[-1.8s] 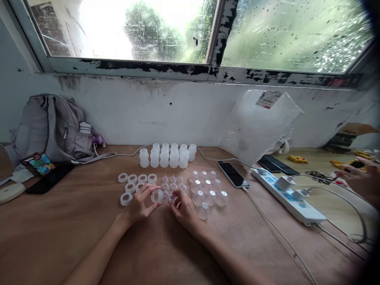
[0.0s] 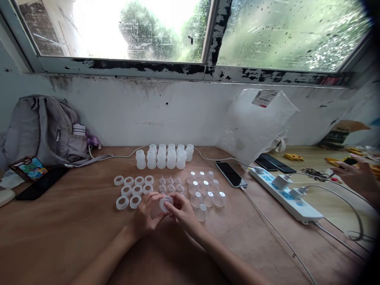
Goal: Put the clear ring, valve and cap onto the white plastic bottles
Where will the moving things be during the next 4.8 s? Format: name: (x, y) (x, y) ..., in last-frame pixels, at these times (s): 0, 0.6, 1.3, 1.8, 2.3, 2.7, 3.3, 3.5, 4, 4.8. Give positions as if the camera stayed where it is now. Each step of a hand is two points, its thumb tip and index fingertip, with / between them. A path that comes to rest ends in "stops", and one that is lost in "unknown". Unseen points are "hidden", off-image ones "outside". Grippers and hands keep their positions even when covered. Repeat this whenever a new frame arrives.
left hand: (164, 212)/(165, 198) (162, 206)/(164, 199) (163, 208)/(163, 204) (163, 202)/(163, 204) (164, 203)/(162, 207) (163, 205)/(161, 207) (163, 205)/(161, 208) (163, 205)/(161, 208) (163, 207)/(162, 209) (163, 208)/(163, 206)

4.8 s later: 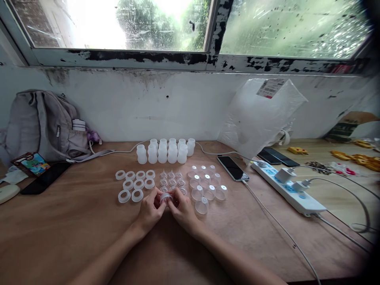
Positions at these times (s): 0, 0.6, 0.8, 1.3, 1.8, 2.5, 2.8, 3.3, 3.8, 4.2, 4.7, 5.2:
clear plastic screw ring: (166, 198) (165, 199) (165, 198) (163, 197) (161, 194) (167, 193) (167, 193) (167, 194) (168, 194) (178, 186) (174, 190) (175, 191)
clear silicone nipple valve: (166, 199) (165, 200) (165, 199) (166, 196) (166, 194) (171, 192) (172, 192) (171, 194) (173, 193) (183, 186) stops
white plastic bottle: (142, 154) (142, 154) (142, 154) (142, 154) (142, 154) (142, 154) (142, 155) (142, 154) (141, 160) (163, 193) (163, 196) (164, 197)
left hand: (165, 201)/(165, 199) (164, 202)/(164, 197) (163, 201)/(164, 196) (159, 195)/(164, 190) (165, 197)/(164, 190) (154, 178)/(155, 174) (143, 154)/(136, 149) (145, 155)/(138, 150) (136, 159)/(136, 156) (168, 198)/(167, 184) (170, 201)/(168, 186) (171, 203)/(169, 188)
right hand: (169, 199)/(167, 198) (169, 201)/(166, 198) (169, 200)/(169, 199) (171, 192)/(172, 192) (171, 192)/(171, 193) (176, 189)/(176, 191) (176, 189)/(176, 191) (175, 191)/(175, 192) (176, 190)/(176, 193) (189, 182)/(187, 183) (185, 182)/(183, 183) (184, 182)/(186, 187)

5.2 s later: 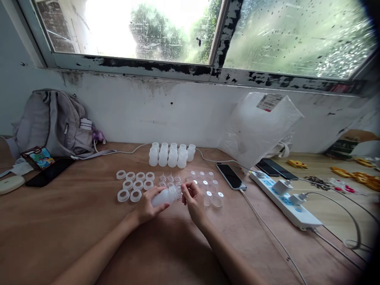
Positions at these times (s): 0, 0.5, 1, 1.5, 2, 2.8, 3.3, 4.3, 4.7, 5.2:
clear plastic screw ring: (173, 193) (175, 197) (172, 193) (173, 194) (179, 201) (172, 192) (175, 197) (174, 193) (176, 198) (181, 198)
clear silicone nipple valve: (179, 191) (180, 194) (176, 189) (178, 193) (183, 196) (175, 188) (180, 195) (179, 191) (181, 197) (186, 195)
white plastic bottle: (162, 198) (164, 201) (160, 207) (165, 201) (168, 220) (164, 200) (165, 201) (162, 198) (164, 201) (173, 206)
clear plastic dome cap: (199, 210) (199, 210) (199, 210) (199, 210) (199, 210) (199, 210) (194, 198) (185, 192) (183, 198) (186, 195)
left hand: (169, 204)/(168, 190) (170, 207)/(170, 194) (166, 199)/(172, 199) (169, 209)/(169, 196) (174, 226)/(178, 218) (171, 208)/(168, 193) (170, 210)/(169, 188) (167, 206)/(165, 189) (167, 210)/(166, 194) (176, 215)/(176, 193)
right hand: (183, 185)/(184, 191) (182, 185)/(188, 197) (177, 193)/(173, 187) (172, 199)/(174, 189) (169, 198)/(170, 197) (186, 194)/(187, 188) (198, 201)/(197, 194) (183, 192)/(182, 186) (184, 199)/(183, 193) (190, 197)/(186, 187)

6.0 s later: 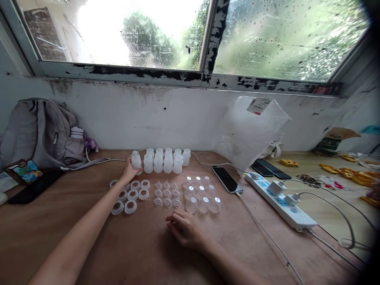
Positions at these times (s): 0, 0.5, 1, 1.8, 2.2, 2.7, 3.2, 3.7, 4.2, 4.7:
clear plastic screw ring: (131, 207) (131, 207) (132, 205) (145, 214) (159, 218) (168, 210) (166, 214) (167, 212) (168, 214) (167, 217)
clear silicone nipple valve: (176, 203) (176, 203) (174, 204) (171, 217) (168, 216) (174, 211) (166, 211) (166, 210) (166, 213) (166, 216)
left hand: (142, 168)/(135, 160) (139, 177)/(136, 169) (137, 204)/(136, 201) (150, 218)/(152, 208) (161, 227)/(162, 212) (173, 219)/(170, 205) (169, 221)/(165, 207) (168, 217)/(168, 204) (165, 217)/(169, 208) (167, 217)/(166, 216)
right hand: (171, 224)/(167, 224) (173, 217)/(168, 218) (178, 207)/(177, 195) (171, 217)/(171, 216) (170, 219)/(168, 212) (177, 215)/(175, 206) (170, 223)/(168, 209) (176, 211)/(174, 209) (171, 214)/(168, 208) (170, 216)/(167, 213)

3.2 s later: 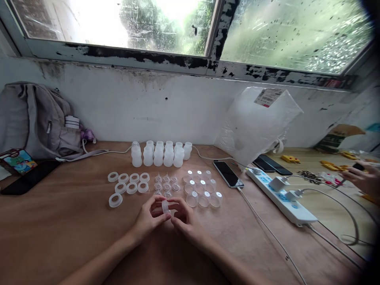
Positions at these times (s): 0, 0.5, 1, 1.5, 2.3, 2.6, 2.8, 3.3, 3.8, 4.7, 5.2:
clear silicone nipple valve: (168, 207) (168, 206) (168, 208) (167, 212) (168, 216) (169, 211) (169, 212) (168, 211) stops
left hand: (170, 216)/(166, 202) (168, 211)/(168, 198) (166, 211)/(170, 202) (167, 211)/(167, 210) (167, 212)/(165, 216) (167, 213)/(167, 208) stops
right hand: (171, 218)/(168, 203) (177, 205)/(175, 203) (171, 209)/(168, 202) (170, 211)/(168, 207) (169, 211)/(169, 215) (173, 214)/(168, 209) (174, 213)/(169, 207) (171, 213)/(172, 208) (171, 211)/(172, 207) stops

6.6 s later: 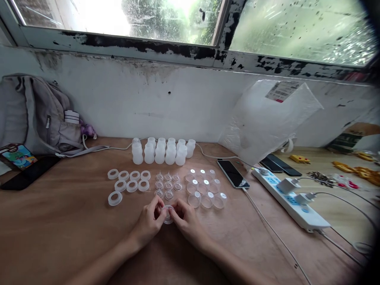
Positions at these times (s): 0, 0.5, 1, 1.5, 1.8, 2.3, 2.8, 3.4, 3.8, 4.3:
clear plastic screw ring: (168, 213) (167, 210) (161, 205) (162, 204) (163, 204) (165, 210) (165, 210) (170, 210) (172, 212) (177, 196)
clear silicone nipple valve: (168, 215) (167, 210) (165, 207) (167, 204) (168, 203) (170, 208) (170, 208) (174, 208) (176, 209) (183, 195)
white plastic bottle: (149, 154) (149, 154) (149, 154) (149, 154) (149, 154) (149, 156) (149, 156) (144, 203) (143, 202) (156, 203)
left hand: (168, 208)/(164, 211) (166, 206)/(165, 207) (160, 198)/(164, 198) (166, 200)/(166, 198) (165, 201)/(166, 198) (151, 157)/(150, 147) (151, 155)/(150, 153) (142, 205)/(144, 204) (151, 209)/(141, 187) (158, 213)/(158, 194)
right hand: (168, 208)/(171, 214) (172, 209)/(170, 209) (172, 207)/(169, 206) (173, 205)/(172, 207) (176, 204)/(174, 207) (175, 205)/(175, 210) (176, 205)/(174, 209) (178, 202)/(177, 206) (173, 206)/(175, 208) (186, 199)/(185, 195)

